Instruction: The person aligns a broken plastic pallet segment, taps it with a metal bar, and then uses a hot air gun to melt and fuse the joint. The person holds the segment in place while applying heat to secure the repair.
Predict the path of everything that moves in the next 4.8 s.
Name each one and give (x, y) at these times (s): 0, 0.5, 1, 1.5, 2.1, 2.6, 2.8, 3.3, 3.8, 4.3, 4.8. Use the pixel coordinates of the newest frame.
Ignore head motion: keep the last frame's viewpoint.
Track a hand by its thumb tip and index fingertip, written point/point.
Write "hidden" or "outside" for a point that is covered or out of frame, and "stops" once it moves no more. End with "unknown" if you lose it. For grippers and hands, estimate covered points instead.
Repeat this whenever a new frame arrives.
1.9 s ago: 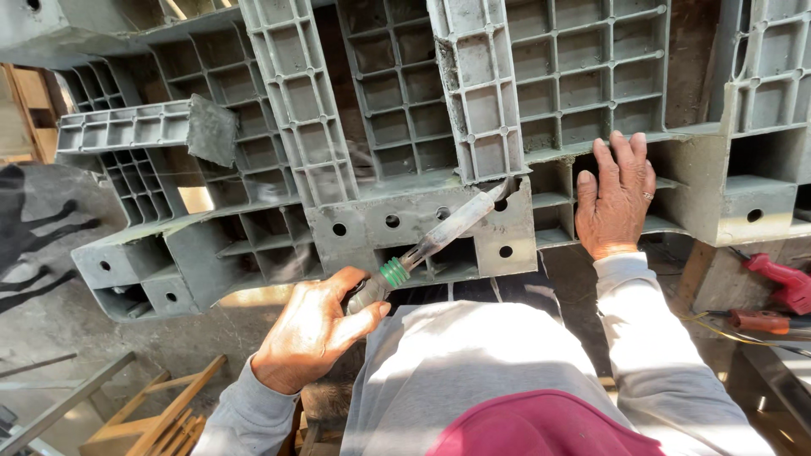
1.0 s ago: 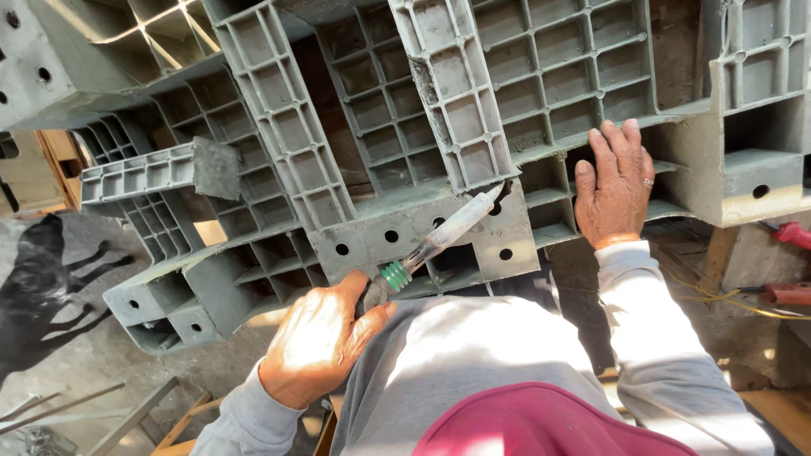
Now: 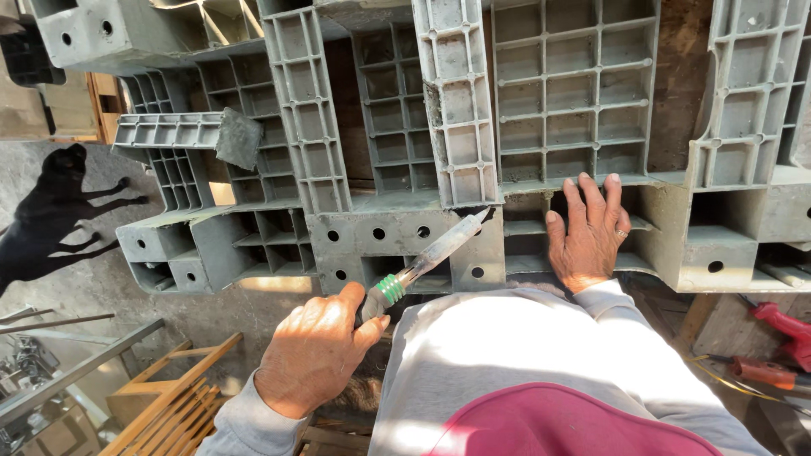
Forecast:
left hand: (379, 329)/(366, 317) (375, 343)/(370, 331) (375, 342)/(372, 329) (378, 336)/(373, 321) (382, 332)/(369, 323) (384, 334)/(371, 327) (385, 335)/(371, 329) (384, 335)/(369, 330) (383, 335)/(371, 328) (387, 338)/(379, 328) (393, 344)/(371, 344)

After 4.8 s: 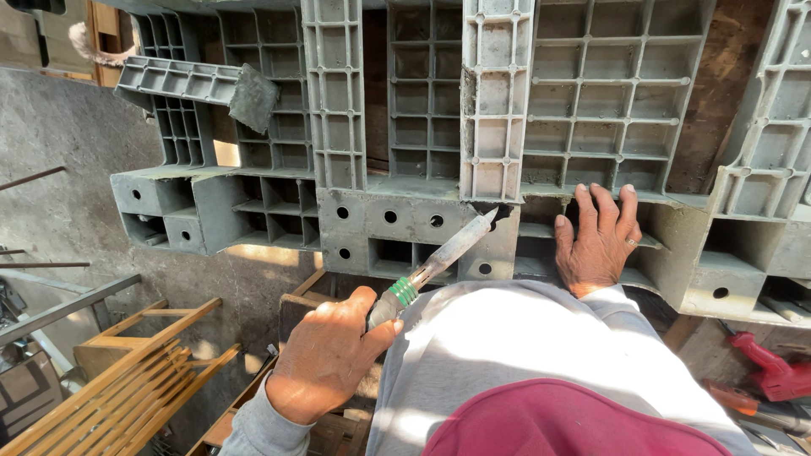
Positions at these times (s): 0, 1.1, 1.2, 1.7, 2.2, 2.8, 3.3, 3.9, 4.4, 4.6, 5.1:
soldering iron with green collar: (422, 275) (436, 278) (439, 280) (452, 289) (456, 290) (458, 289) (454, 285) (446, 277) (451, 299) stops
left hand: (395, 331)/(372, 328) (417, 334)/(387, 333) (424, 334)/(394, 328) (442, 342)/(416, 346) (449, 343)/(419, 344) (449, 343)/(421, 347) (445, 338)/(417, 339) (432, 331)/(401, 337) (441, 356)/(417, 339) (438, 370)/(425, 353) (443, 360)/(412, 348)

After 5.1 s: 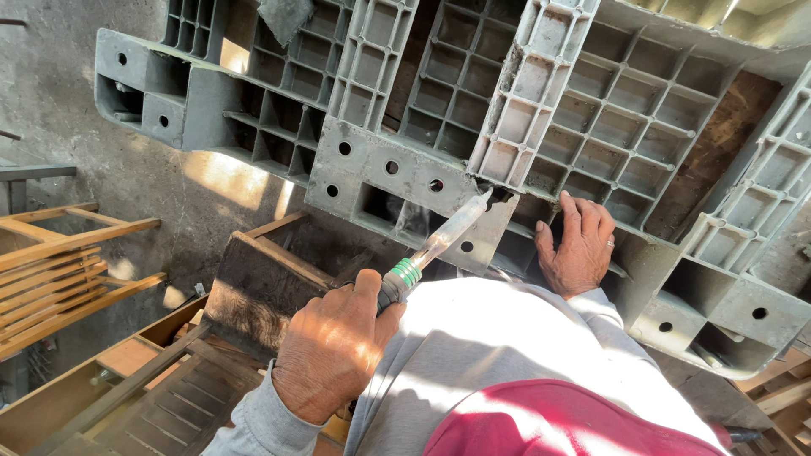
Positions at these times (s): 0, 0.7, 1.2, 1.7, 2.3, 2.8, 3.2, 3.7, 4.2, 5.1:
soldering iron with green collar: (422, 257) (429, 248) (433, 246) (429, 247) (429, 247) (427, 247) (425, 248) (425, 246) (425, 244) (413, 236)
left hand: (400, 313)/(373, 292) (409, 300)/(383, 265) (412, 296)/(389, 271) (410, 296)/(380, 292) (409, 294)/(380, 294) (408, 294)/(379, 294) (403, 296)/(376, 295) (404, 296)/(372, 299) (403, 293)/(370, 296) (384, 282)/(360, 273)

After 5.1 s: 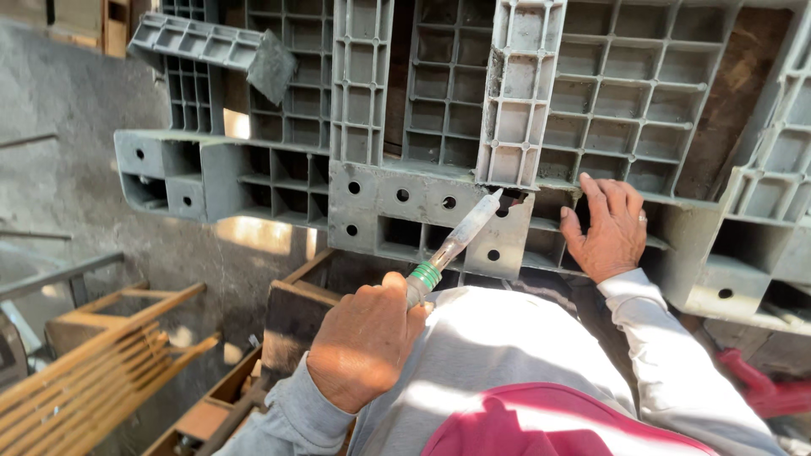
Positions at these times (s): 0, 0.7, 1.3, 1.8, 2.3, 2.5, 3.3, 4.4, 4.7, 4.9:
soldering iron with green collar: (440, 260) (502, 255) (590, 292) (577, 286) (597, 230) (600, 229) (597, 250) (574, 280) (563, 276) (572, 275)
left hand: (421, 311)/(396, 307) (467, 309)/(457, 284) (458, 157)/(452, 135) (485, 99)/(473, 109) (484, 102)/(474, 109) (487, 105)/(474, 109) (490, 110)/(477, 118) (488, 99)/(474, 122) (488, 105)/(477, 126) (485, 106)/(477, 123)
right hand: (566, 210)/(584, 175) (517, 306)/(507, 275) (561, 336)/(576, 313) (576, 346)/(603, 324) (626, 280)/(644, 223) (632, 285)/(637, 221) (617, 302)/(629, 250) (591, 322)/(587, 296) (582, 312)/(580, 288) (596, 306)/(594, 284)

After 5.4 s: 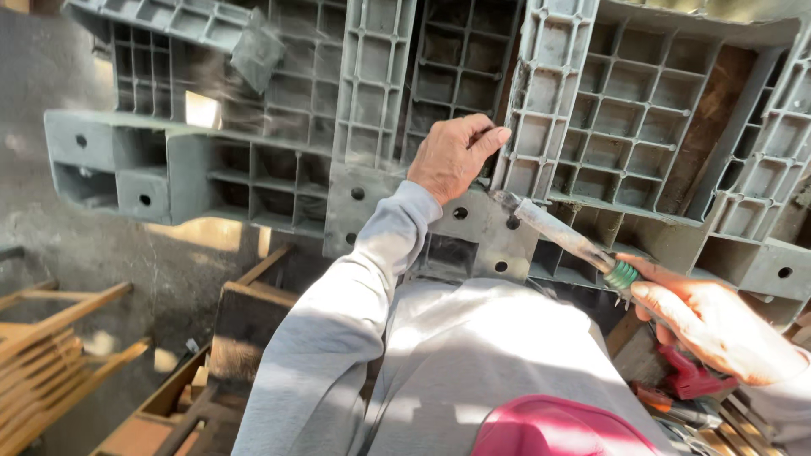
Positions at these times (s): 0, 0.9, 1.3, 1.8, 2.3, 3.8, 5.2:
soldering iron with green collar: (601, 261) (612, 249) (610, 255) (584, 275) (582, 275) (585, 271) (581, 300)
right hand: (641, 291)/(625, 265) (662, 293)/(630, 249) (644, 284)/(638, 259) (613, 305)/(603, 282) (611, 307)/(604, 281) (617, 306)/(612, 273) (599, 370)/(612, 309)

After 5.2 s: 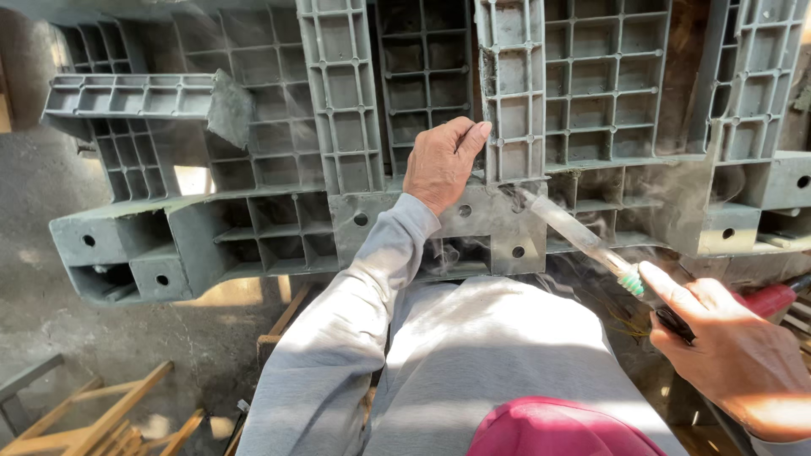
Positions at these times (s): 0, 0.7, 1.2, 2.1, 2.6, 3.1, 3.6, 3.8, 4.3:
soldering iron with green collar: (618, 266) (612, 232) (639, 230) (630, 224) (637, 226) (638, 229) (631, 225) stops
right hand: (658, 332)/(653, 266) (672, 293)/(638, 228) (688, 305)/(675, 253) (706, 307)/(671, 237) (704, 310)/(681, 244) (707, 300)/(679, 240) (687, 293)/(665, 222) (690, 297)/(664, 224) (690, 302)/(663, 225)

